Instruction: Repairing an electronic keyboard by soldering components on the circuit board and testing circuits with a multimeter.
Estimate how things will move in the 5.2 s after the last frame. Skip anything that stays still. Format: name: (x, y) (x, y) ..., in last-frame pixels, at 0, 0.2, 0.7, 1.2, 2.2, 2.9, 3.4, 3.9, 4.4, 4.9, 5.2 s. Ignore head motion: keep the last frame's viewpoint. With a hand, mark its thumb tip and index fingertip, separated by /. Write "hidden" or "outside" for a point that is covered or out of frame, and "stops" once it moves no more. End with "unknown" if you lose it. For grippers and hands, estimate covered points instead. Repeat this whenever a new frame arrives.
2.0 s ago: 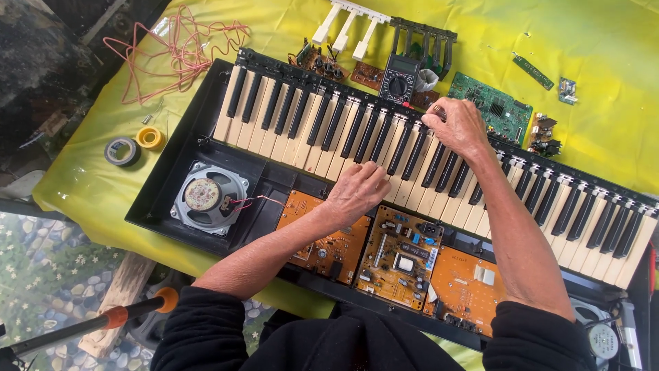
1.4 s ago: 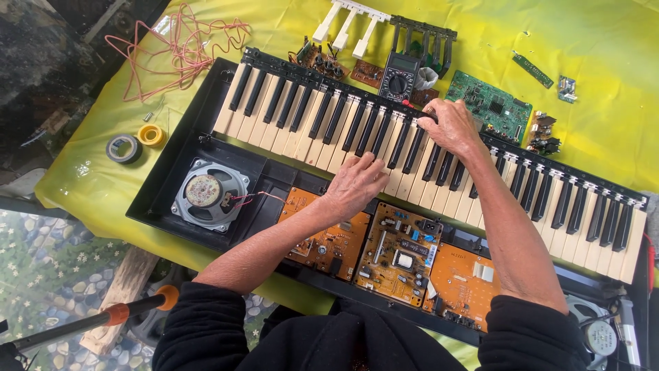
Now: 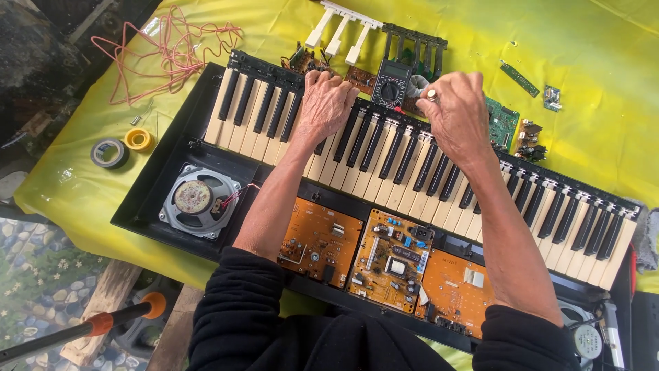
black and cream keybed assembly: (409, 168) (408, 168) (407, 168) (406, 168) (402, 167) (400, 168) (400, 168) (397, 169) stops
clear screwdriver with brass cap: (430, 96) (431, 90) (412, 109) (409, 109) (409, 120) (407, 122) (390, 124) (384, 112) (385, 136) (405, 119) (400, 118)
left hand: (356, 88)/(347, 95) (354, 87)/(347, 95) (352, 86)/(345, 95) (350, 86)/(343, 95) (371, 110)/(343, 96) (364, 102)/(344, 95) (367, 112)/(344, 97) (367, 108)/(341, 95) (368, 109)/(341, 97) (369, 110)/(342, 96) (371, 115)/(341, 96)
right hand: (420, 101)/(427, 97) (427, 87)/(433, 86) (426, 96)/(425, 96) (417, 100)/(417, 100) (421, 116)/(421, 113) (418, 115)/(418, 117) (388, 121)/(390, 117) (378, 106)/(382, 107) (379, 132)/(383, 131) (419, 110)/(419, 112) (409, 109)/(408, 111)

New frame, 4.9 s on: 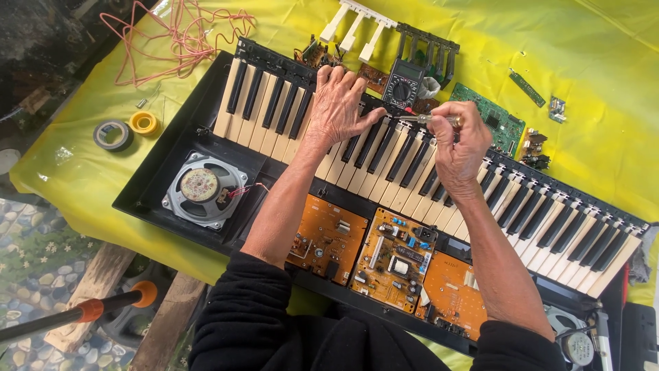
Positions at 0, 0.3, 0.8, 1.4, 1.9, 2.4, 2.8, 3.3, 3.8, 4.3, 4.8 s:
clear screwdriver with brass cap: (425, 120) (419, 118) (421, 115) (422, 114) (418, 108) (418, 106) (450, 87) (425, 120) (424, 113) (437, 105) (426, 111)
left hand: (386, 109)/(358, 92) (388, 114)/(357, 93) (389, 132)/(356, 97) (387, 131)/(355, 96) (388, 131)/(356, 98) (389, 131)/(357, 97) (390, 132)/(357, 97) (391, 129)/(358, 91) (396, 144)/(379, 101) stops
right hand: (440, 111)/(439, 114) (429, 110)/(428, 112) (431, 105)/(431, 110) (430, 107)/(432, 109) (424, 99)/(426, 101) (412, 102)/(416, 103) (436, 86)/(441, 90) (414, 134)/(422, 120) (423, 121)/(426, 118) (424, 100)/(430, 99) (413, 107)/(425, 97)

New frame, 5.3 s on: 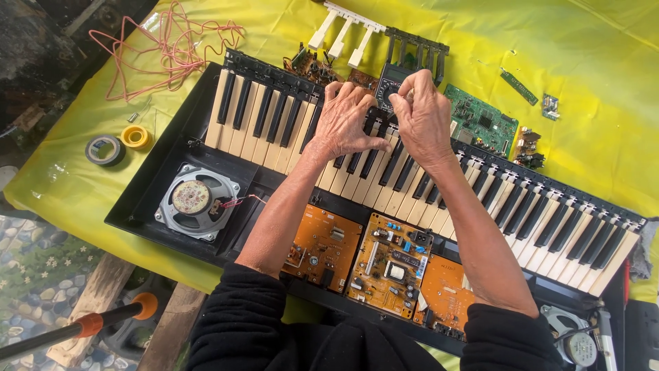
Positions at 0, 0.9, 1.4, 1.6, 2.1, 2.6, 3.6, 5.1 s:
clear screwdriver with brass cap: (408, 100) (411, 108) (398, 137) (409, 119) (417, 126) (436, 117) (423, 134) (427, 148)
left hand: (390, 151)/(371, 108) (392, 142)/(371, 107) (390, 140)/(371, 108) (388, 139)/(371, 108) (388, 139)/(371, 108) (390, 134)/(367, 108) (388, 139)/(371, 107) (389, 140)/(373, 107)
right hand: (396, 93)/(405, 94) (397, 104)/(407, 105) (384, 134)/(392, 133) (393, 116)/(404, 114) (414, 117)/(420, 118) (447, 100)/(453, 106) (425, 136)/(434, 136) (429, 152)/(431, 147)

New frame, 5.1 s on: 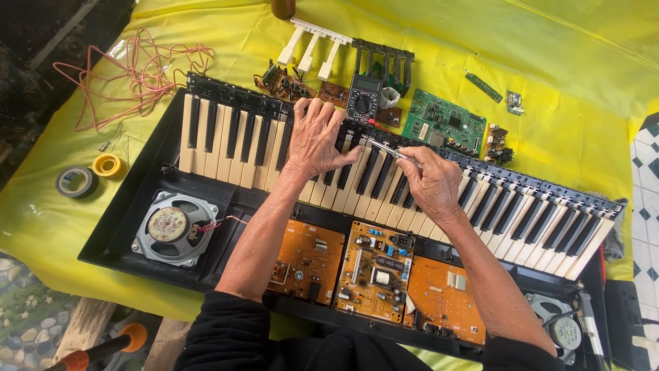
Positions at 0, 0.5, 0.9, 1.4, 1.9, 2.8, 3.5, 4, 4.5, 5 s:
clear screwdriver with brass cap: (397, 155) (395, 154) (400, 156) (404, 153) (413, 157) (416, 157) (406, 153) (371, 128) stops
right hand: (400, 158)/(402, 153) (402, 162)/(402, 155) (403, 163)/(406, 157) (411, 156)/(411, 153) (417, 161)/(419, 157) (419, 156)/(419, 153) (406, 157)/(410, 156) (364, 130)/(372, 132) (366, 132)/(373, 129) (363, 131)/(368, 129)

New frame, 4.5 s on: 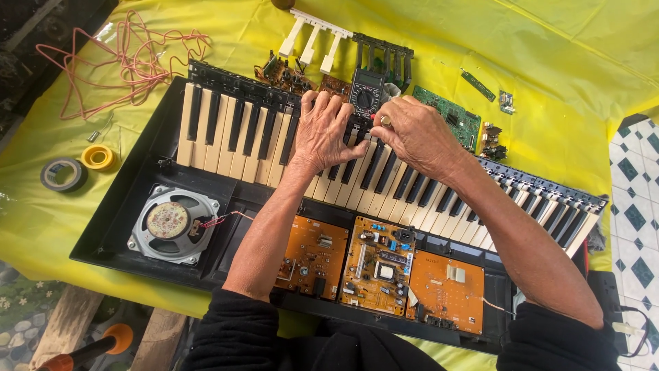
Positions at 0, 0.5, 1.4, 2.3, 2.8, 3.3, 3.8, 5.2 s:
black and cream keybed assembly: (380, 175) (382, 174) (388, 175) (389, 176) (399, 172) (401, 166) (397, 167) (392, 171)
clear screwdriver with brass cap: (382, 124) (376, 124) (394, 127) (376, 128) (420, 117) (406, 126) hidden (400, 133)
left hand: (368, 143)/(347, 114) (368, 143)/(348, 114) (368, 144)/(349, 115) (369, 145)/(349, 115) (371, 138)/(348, 112) (374, 126)/(362, 114) (371, 129)/(361, 123) (375, 131)/(359, 119)
right hand: (376, 129)/(383, 126) (371, 128)/(376, 125) (382, 130)/(390, 128) (371, 132)/(380, 131) (413, 126)/(415, 120) (394, 131)/(401, 133) (380, 130)/(397, 140) (380, 149)/(393, 129)

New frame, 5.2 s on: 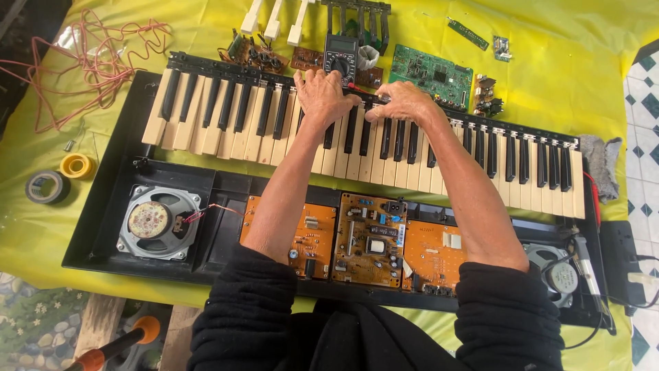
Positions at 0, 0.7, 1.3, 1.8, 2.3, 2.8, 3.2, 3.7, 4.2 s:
clear screwdriver with brass cap: (384, 98) (390, 94) (429, 152) (434, 187) (466, 214) (462, 225) (470, 225) (467, 223) (427, 190)
left hand: (358, 99)/(340, 89) (363, 125)/(351, 77) (373, 155)/(371, 108) (342, 160)/(326, 103) (333, 162)/(314, 111) (314, 152)/(269, 107) (284, 129)/(230, 90) (245, 124)/(195, 93) (160, 123)/(163, 138)
right hand: (363, 118)/(378, 95) (374, 129)/(378, 88) (401, 150)/(394, 143) (427, 168)/(425, 178) (458, 193)/(450, 209) (465, 197)/(453, 193) (471, 198)/(458, 195) (468, 197)/(454, 196) (424, 168)/(404, 162)

